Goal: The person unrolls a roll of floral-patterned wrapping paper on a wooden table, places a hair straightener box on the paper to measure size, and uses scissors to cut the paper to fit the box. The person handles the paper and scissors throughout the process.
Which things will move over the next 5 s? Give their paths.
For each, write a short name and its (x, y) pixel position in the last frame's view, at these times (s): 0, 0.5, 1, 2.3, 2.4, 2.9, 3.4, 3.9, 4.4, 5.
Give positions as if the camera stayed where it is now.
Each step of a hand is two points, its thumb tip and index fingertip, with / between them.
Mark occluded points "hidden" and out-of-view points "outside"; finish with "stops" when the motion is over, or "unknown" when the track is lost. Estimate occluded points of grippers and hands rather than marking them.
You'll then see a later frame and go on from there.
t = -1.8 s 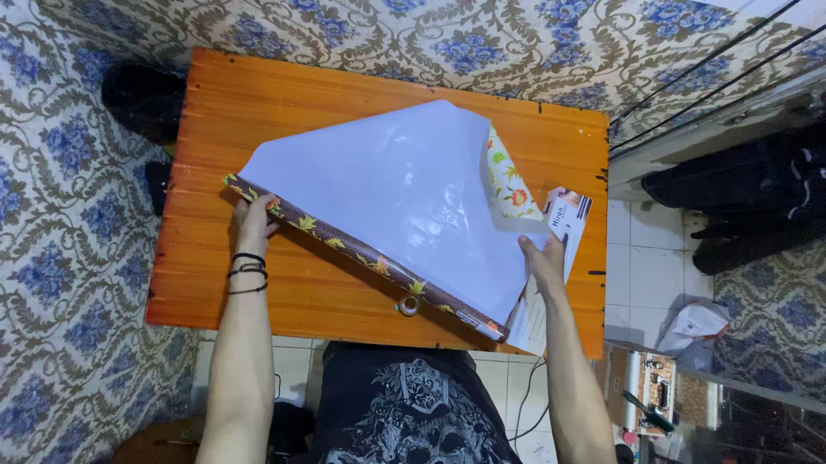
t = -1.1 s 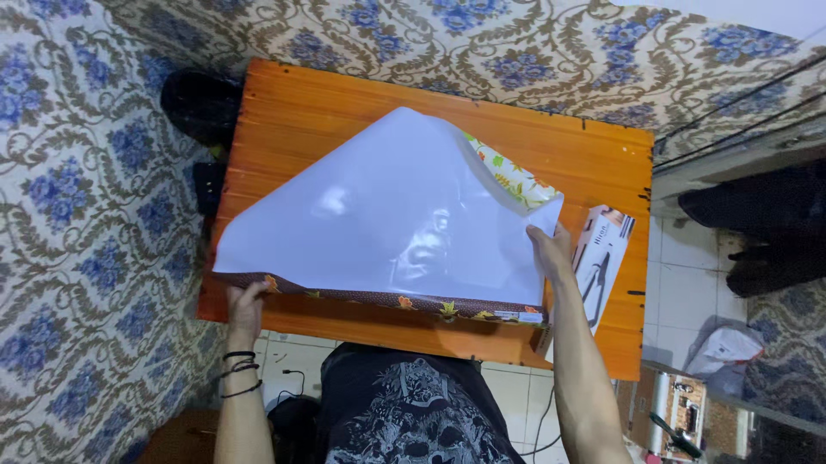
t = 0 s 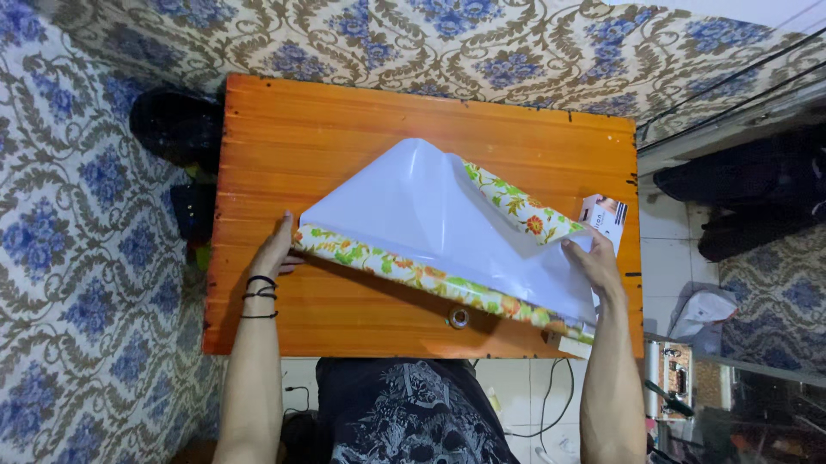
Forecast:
floral wrapping paper: (436, 238) (445, 227) (412, 217) (406, 218) (408, 218) (404, 220) (414, 224) (409, 223) (411, 229) (379, 234)
left hand: (289, 214)/(297, 235) (309, 252)/(319, 225) (312, 292)/(297, 251) (383, 337)/(353, 289) (380, 335)/(355, 288) (384, 331)/(364, 296) (354, 316)/(350, 295) (318, 282)/(290, 255) (298, 288)/(291, 266) (286, 340)/(267, 323)
right hand: (564, 243)/(565, 231) (581, 232)/(585, 220) (555, 164)/(559, 151) (435, 296)/(446, 279) (435, 295)/(452, 283) (457, 297)/(462, 268) (493, 285)/(503, 258) (497, 273)/(506, 257) (501, 266)/(512, 253) (474, 249)/(478, 239)

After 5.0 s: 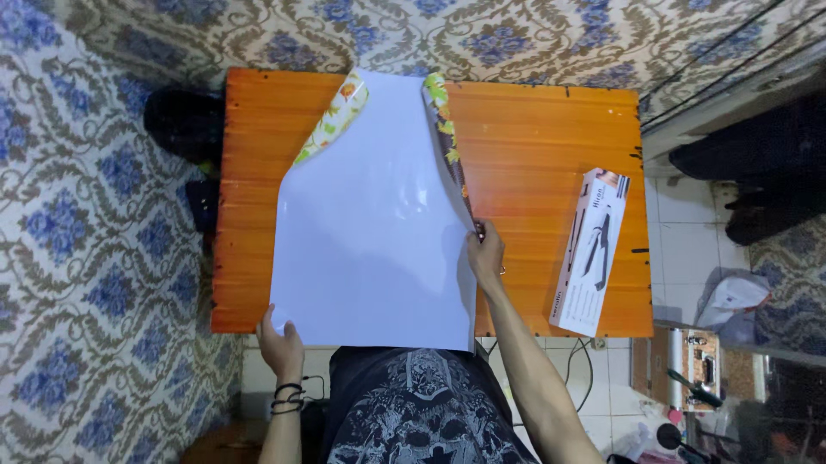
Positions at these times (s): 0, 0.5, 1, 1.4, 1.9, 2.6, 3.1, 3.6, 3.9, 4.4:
floral wrapping paper: (377, 219) (376, 228) (370, 230) (368, 224) (339, 247) (327, 251) (315, 243) stops
small tape roll: (463, 302) (463, 302) (463, 302) (463, 302) (463, 302) (490, 289) (444, 189) (371, 173) (341, 144) (333, 128)
left hand: (288, 323)/(271, 307) (316, 337)/(323, 295) (381, 331)/(365, 296) (424, 313)/(417, 279) (439, 284)/(417, 255) (433, 272)/(419, 250) (398, 215)/(397, 203) (362, 171)/(361, 167) (333, 140)/(330, 139) (325, 126)/(322, 127)
right hand: (471, 231)/(475, 222) (469, 231)/(471, 216) (449, 186)/(443, 172) (474, 190)/(476, 163) (486, 298)/(487, 284) (487, 297)/(498, 277) (435, 198)/(451, 173) (376, 184)/(390, 152) (432, 198)/(448, 177) (480, 242)/(493, 229)

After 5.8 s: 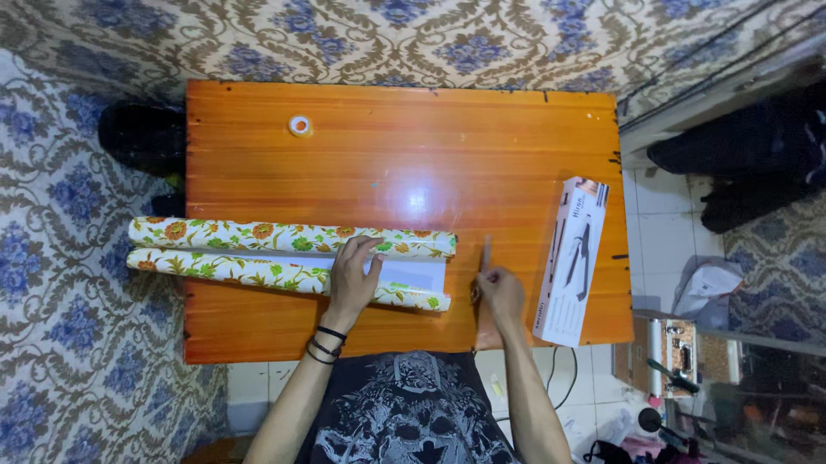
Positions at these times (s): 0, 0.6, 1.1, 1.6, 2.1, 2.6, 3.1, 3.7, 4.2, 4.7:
floral wrapping paper: (294, 259) (281, 258) (286, 255) (284, 253) (287, 253) (288, 253) (289, 253) (282, 255) (288, 259) (326, 279)
silver scissors: (485, 263) (376, 168) (339, 158) (327, 132) (273, 140) (255, 138) (253, 138) (256, 132) stops
left hand: (379, 257)/(381, 240) (337, 255)/(339, 244) (318, 233)/(319, 221) (301, 219)/(302, 207) (278, 215)/(279, 208) (289, 230)/(291, 219) (315, 245)/(315, 236) (316, 258)/(319, 249) (383, 302)/(380, 276) (422, 315)/(427, 293)
right hand: (479, 275)/(486, 280) (385, 175)/(385, 177) (344, 165)/(347, 168) (336, 142)/(337, 147) (281, 146)/(286, 153) (261, 144)/(273, 148) (260, 145)/(268, 143) (357, 191)/(356, 187) (414, 298)/(418, 277) (456, 311)/(450, 294)

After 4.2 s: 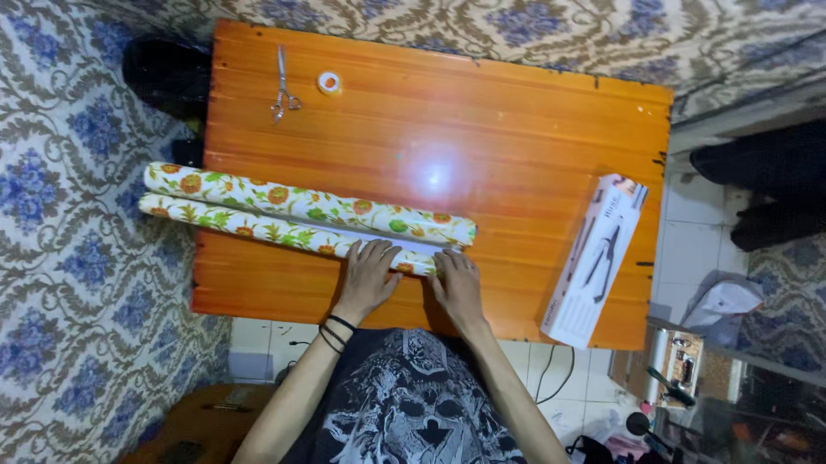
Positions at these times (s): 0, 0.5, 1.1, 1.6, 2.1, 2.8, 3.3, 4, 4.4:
floral wrapping paper: (307, 222) (344, 246) (364, 256) (374, 263) (367, 256) (367, 260) (365, 249) (369, 232) (370, 218)
white hair straightener box: (595, 260) (595, 260) (595, 260) (595, 260) (604, 254) (545, 332) (514, 286) (483, 227) (476, 216)
left hand: (399, 275)/(398, 248) (437, 293)/(444, 271) (467, 299)/(467, 281) (466, 302)/(466, 280) (462, 298)/(458, 268) (466, 303)/(457, 252) (466, 303)/(457, 251) (462, 301)/(447, 251) (445, 282)/(442, 248)
right hand: (431, 275)/(437, 254) (471, 293)/(468, 275) (493, 295)/(490, 285) (527, 291)/(537, 278) (575, 282)/(619, 254) (553, 372)/(560, 314) (508, 321)/(528, 271) (468, 267)/(501, 219) (454, 254)/(492, 209)

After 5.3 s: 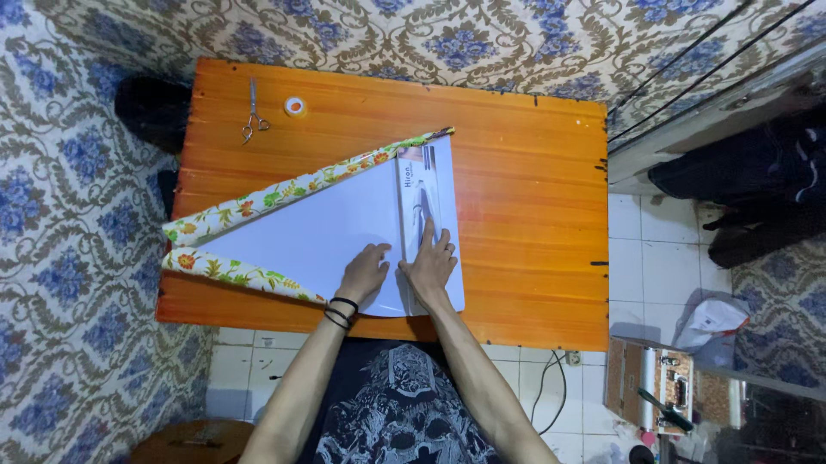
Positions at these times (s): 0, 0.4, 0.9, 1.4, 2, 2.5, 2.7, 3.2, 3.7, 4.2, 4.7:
floral wrapping paper: (329, 232) (327, 229) (314, 216) (320, 218) stops
white hair straightener box: (421, 227) (415, 224) (407, 221) (401, 214) (403, 215) (412, 218) stops
left hand: (386, 264)/(388, 248) (365, 204)/(362, 180) (363, 172)/(354, 144) (364, 178)/(356, 140) (368, 199)/(367, 166) (402, 241)/(394, 219) (405, 243)/(395, 219) stops
right hand: (401, 266)/(432, 217) (398, 265)/(428, 218) (391, 262)/(423, 217) (388, 253)/(418, 207) (388, 251)/(420, 204) (395, 245)/(427, 208) (397, 256)/(430, 210) (414, 258)/(438, 231) (415, 256)/(435, 229) (417, 254)/(442, 227) (416, 256)/(443, 228)

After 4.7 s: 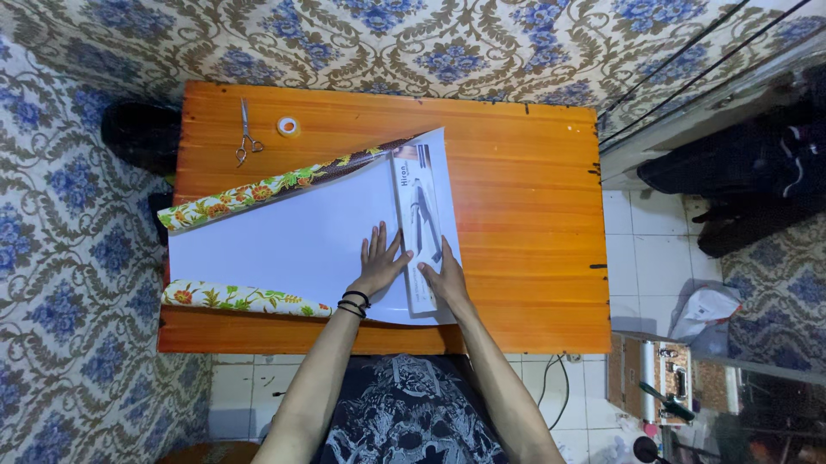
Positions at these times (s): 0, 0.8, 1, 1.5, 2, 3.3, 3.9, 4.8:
white hair straightener box: (419, 228) (421, 232) (421, 231) (421, 231) (421, 230) (408, 226) (398, 228) (396, 224)
left hand: (411, 255)/(398, 231) (394, 280)/(388, 251) (390, 297)/(377, 262) (393, 312)/(374, 268) (393, 312)/(364, 276) (399, 280)/(391, 255) (393, 269)/(391, 258) (396, 259)/(401, 264)
right hand: (419, 266)/(444, 236) (423, 267)/(449, 238) (418, 276)/(442, 243) (409, 287)/(436, 249) (410, 286)/(438, 247) (401, 284)/(433, 244) (394, 284)/(408, 245) (393, 284)/(413, 245)

